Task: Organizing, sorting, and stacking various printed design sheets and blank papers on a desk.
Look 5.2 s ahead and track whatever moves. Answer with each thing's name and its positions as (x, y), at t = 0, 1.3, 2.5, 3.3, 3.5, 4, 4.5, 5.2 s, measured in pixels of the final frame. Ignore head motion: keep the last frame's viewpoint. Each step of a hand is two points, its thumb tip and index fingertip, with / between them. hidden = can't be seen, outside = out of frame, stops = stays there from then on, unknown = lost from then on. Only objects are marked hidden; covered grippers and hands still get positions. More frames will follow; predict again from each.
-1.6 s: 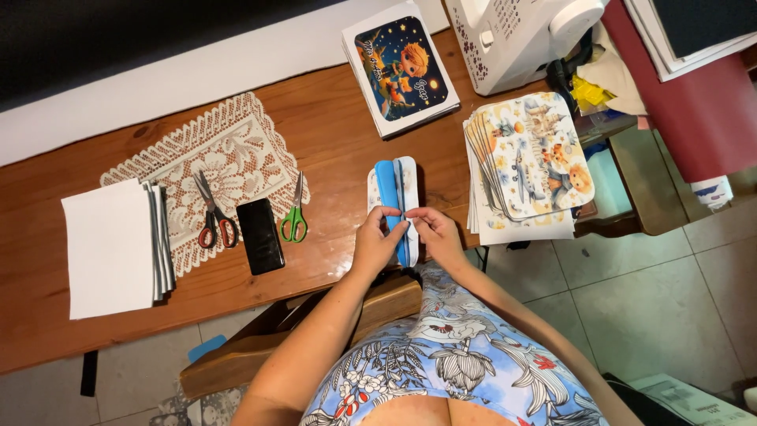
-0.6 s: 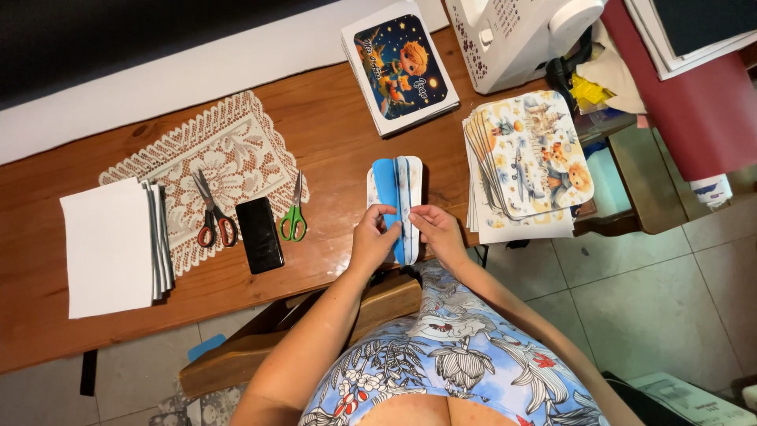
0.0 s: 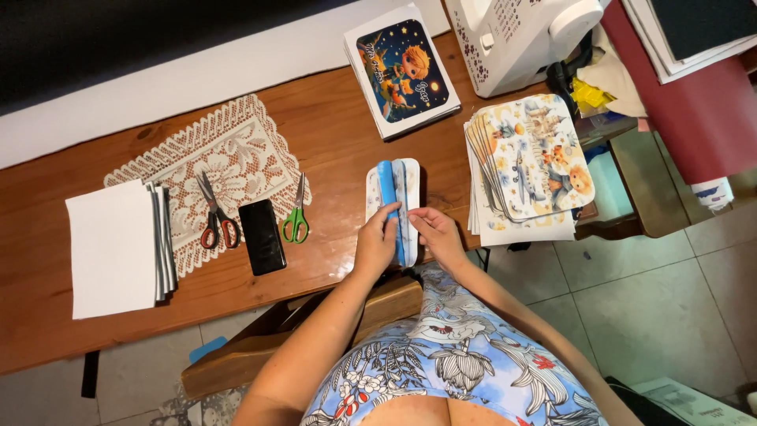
left hand: (397, 220)/(399, 201) (404, 223)/(397, 209) (391, 221)/(394, 193) (386, 220)/(383, 218) (387, 217)/(381, 198) (400, 219)/(392, 203) (391, 218)/(390, 214) (400, 217)/(396, 205)
right hand: (412, 216)/(409, 213) (414, 216)/(412, 205) (403, 223)/(410, 208) (400, 226)/(405, 204) (398, 226)/(411, 192) (398, 233)/(411, 199) (401, 226)/(408, 202) (398, 228)/(403, 213)

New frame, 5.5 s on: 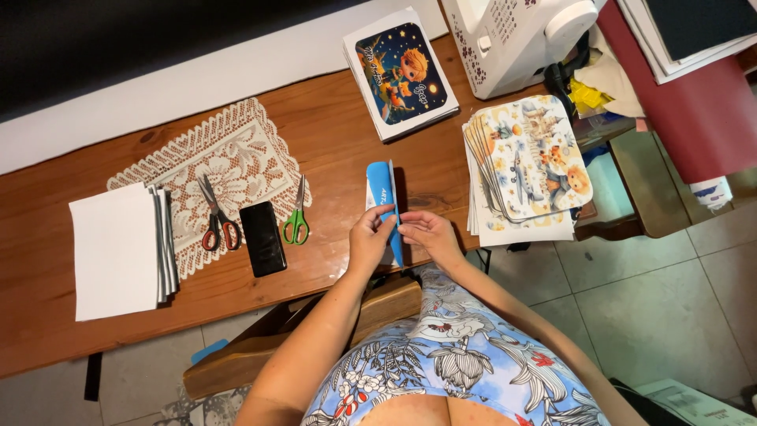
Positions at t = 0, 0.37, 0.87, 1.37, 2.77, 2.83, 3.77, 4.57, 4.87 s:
small stack of rounded pastel printed cards with blue sheets: (386, 209) (385, 210) (381, 207) (389, 261) stops
stack of rounded watercolor printed panels: (530, 160) (530, 160) (530, 160) (530, 160) (384, 181) (382, 190) (390, 202) stops
stack of rectangular watercolor printed sheets with black backing: (520, 233) (520, 233) (520, 233) (520, 233) (520, 233) (520, 233) (520, 233) (514, 157) (515, 167)
left hand: (392, 218)/(391, 205) (387, 216)/(392, 206) (430, 239)/(419, 218) (466, 196)/(465, 198) (376, 197)/(372, 187) (374, 202)/(369, 195) (378, 220)/(366, 212) stops
right hand: (397, 229)/(399, 216) (398, 229)/(401, 216) (409, 217)/(410, 201) (561, 169)/(604, 153) (498, 251)/(495, 198) (502, 237)/(503, 196) (501, 231)/(494, 195) (523, 197)/(517, 175) (512, 233)/(501, 190)

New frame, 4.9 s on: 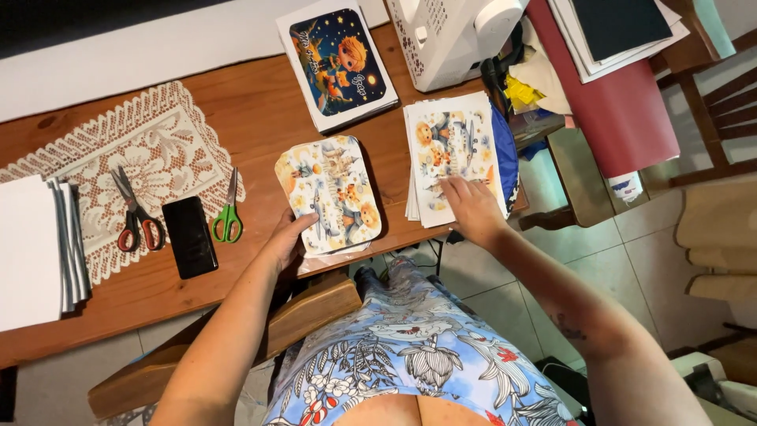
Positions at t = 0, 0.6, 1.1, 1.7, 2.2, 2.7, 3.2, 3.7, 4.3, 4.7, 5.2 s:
stack of rounded watercolor printed panels: (330, 195) (331, 195) (331, 195) (331, 195) (331, 194) (331, 195) (330, 195) (330, 196) (332, 193) (368, 159) (470, 153)
stack of rectangular watercolor printed sheets with black backing: (454, 159) (454, 144) (454, 155) (453, 140) (453, 130) (453, 141) (453, 140) (453, 144) (436, 99) stops
left hand: (317, 215)/(306, 207) (319, 214)/(306, 204) (318, 216)/(306, 206) (319, 214)/(306, 204) (319, 213)/(307, 205) (318, 214)/(306, 204) (318, 215)/(306, 206) (318, 215)/(306, 205) (323, 207)/(311, 200) (364, 183)/(333, 155) (418, 204)/(407, 190)
right hand: (453, 225)/(441, 182) (459, 180)/(459, 158) (442, 226)/(441, 177) (455, 198)/(445, 168) (457, 176)/(456, 157) (455, 177)/(458, 161) (462, 168)/(470, 165) (461, 136)/(472, 162) (417, 225)/(426, 197) (402, 182)/(413, 158) (488, 163)/(496, 147)

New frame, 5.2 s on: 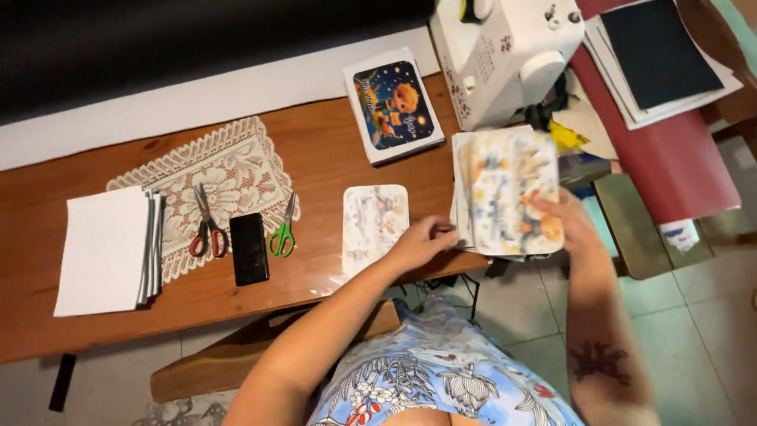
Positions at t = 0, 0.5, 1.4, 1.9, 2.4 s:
stack of dark blue Little Prince printed sheets: (394, 106) (394, 106) (380, 99) (377, 173) (389, 203)
left hand: (460, 235)/(449, 222) (391, 213)/(384, 210) (364, 137)/(350, 129) (366, 215)/(359, 194) (395, 222)/(385, 210)
right hand: (530, 201)/(538, 187) (464, 161)/(489, 134) (374, 111)/(395, 105) (373, 230)/(393, 202) (397, 238)/(402, 219)

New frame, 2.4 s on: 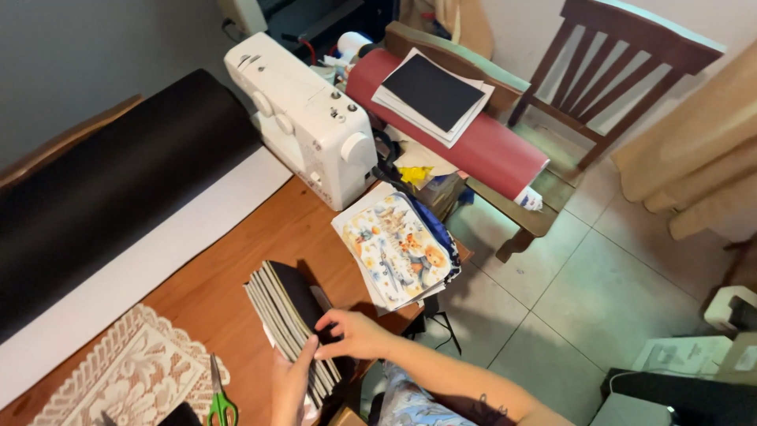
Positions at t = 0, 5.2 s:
stack of dark blue Little Prince printed sheets: (296, 325) (281, 241)
blank white sheet with black backing: (433, 93) (423, 2)
right hand: (317, 356)/(317, 331) (452, 87)/(445, 71)

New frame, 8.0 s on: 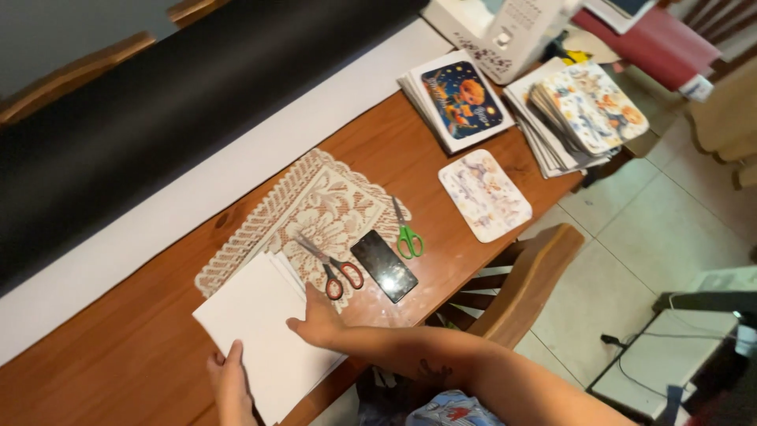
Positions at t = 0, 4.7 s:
right hand: (287, 322)/(310, 283) (582, 414)/(581, 419)

